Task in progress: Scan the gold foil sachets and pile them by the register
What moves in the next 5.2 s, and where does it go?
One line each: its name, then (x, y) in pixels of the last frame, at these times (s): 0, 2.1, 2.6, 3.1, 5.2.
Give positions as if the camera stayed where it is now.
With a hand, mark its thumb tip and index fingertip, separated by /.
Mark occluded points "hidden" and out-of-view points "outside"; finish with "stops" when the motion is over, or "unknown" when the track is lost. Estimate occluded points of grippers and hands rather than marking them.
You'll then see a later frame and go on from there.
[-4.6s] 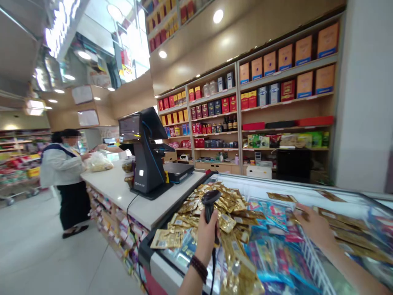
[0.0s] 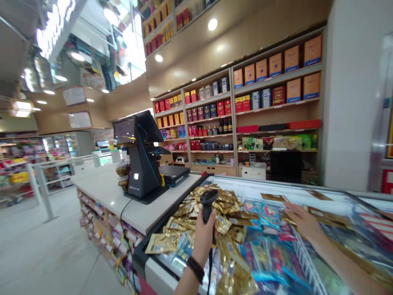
black handheld barcode scanner: (208, 201) (335, 251) (255, 209) (198, 200) (303, 232)
left hand: (217, 205)/(210, 213) (365, 276)/(334, 268) (268, 216)/(257, 222) (206, 203)/(201, 211) (326, 250)/(307, 246)

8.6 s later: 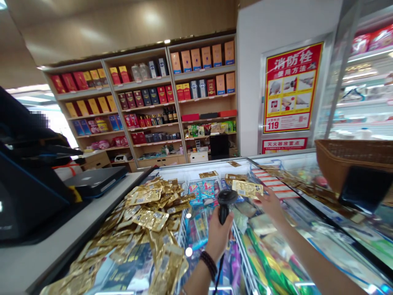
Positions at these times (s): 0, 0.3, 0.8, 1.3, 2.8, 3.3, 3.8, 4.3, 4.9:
black handheld barcode scanner: (226, 201) (228, 202) (225, 201) (172, 200) (201, 193) (208, 196) (216, 197) (220, 200) (223, 201)
gold foil sachet: hidden hidden hidden hidden (232, 179) (237, 178) (240, 186) stops
left hand: (235, 210)/(228, 214) (237, 211)/(228, 214) (235, 209)/(226, 211) (179, 204)/(176, 211) (208, 198)/(206, 208) (216, 201)/(212, 206) (226, 205)/(219, 206) (231, 209)/(223, 210) (233, 210)/(225, 208)

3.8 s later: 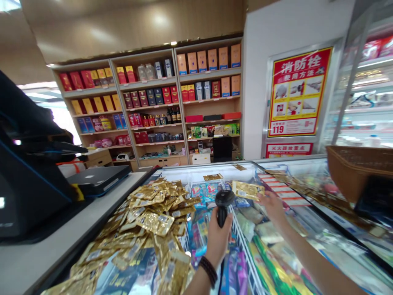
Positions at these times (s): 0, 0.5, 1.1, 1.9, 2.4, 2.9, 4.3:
black handheld barcode scanner: (223, 202) (229, 205) (232, 207) (179, 196) (118, 215) (163, 195) (229, 203)
gold foil sachet: (247, 191) (248, 192) (248, 192) (232, 193) (162, 188) hidden hidden
left hand: (236, 211)/(226, 211) (242, 216)/(231, 216) (244, 218)/(233, 214) (187, 201)/(183, 210) (124, 218)/(126, 225) (172, 198)/(168, 209) (241, 211)/(230, 210)
right hand: (254, 192)/(260, 194) (257, 194)/(259, 195) (257, 193)/(259, 195) (240, 200)/(244, 198) (167, 185)/(172, 184) (234, 186)/(237, 187) unknown

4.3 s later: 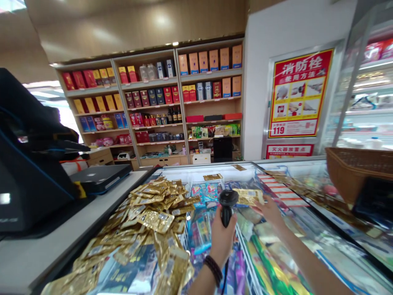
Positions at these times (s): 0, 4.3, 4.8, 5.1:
gold foil sachet: (212, 177) (242, 194) stops
left hand: (239, 210)/(228, 209) (233, 204)/(225, 210) (240, 214)/(231, 215) (243, 214)/(232, 215)

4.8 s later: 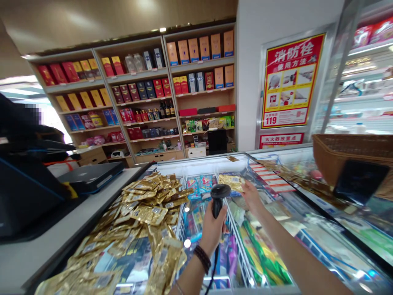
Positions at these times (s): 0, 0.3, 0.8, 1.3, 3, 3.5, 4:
black handheld barcode scanner: (219, 194) (220, 194) (219, 195) (174, 196) hidden hidden (207, 189)
gold foil sachet: (232, 159) (232, 159) (232, 159) (232, 159) (231, 159) (224, 167) (232, 184)
left hand: (230, 202)/(222, 204) (231, 202)/(223, 204) (229, 202)/(221, 205) (181, 199)/(179, 208) unknown

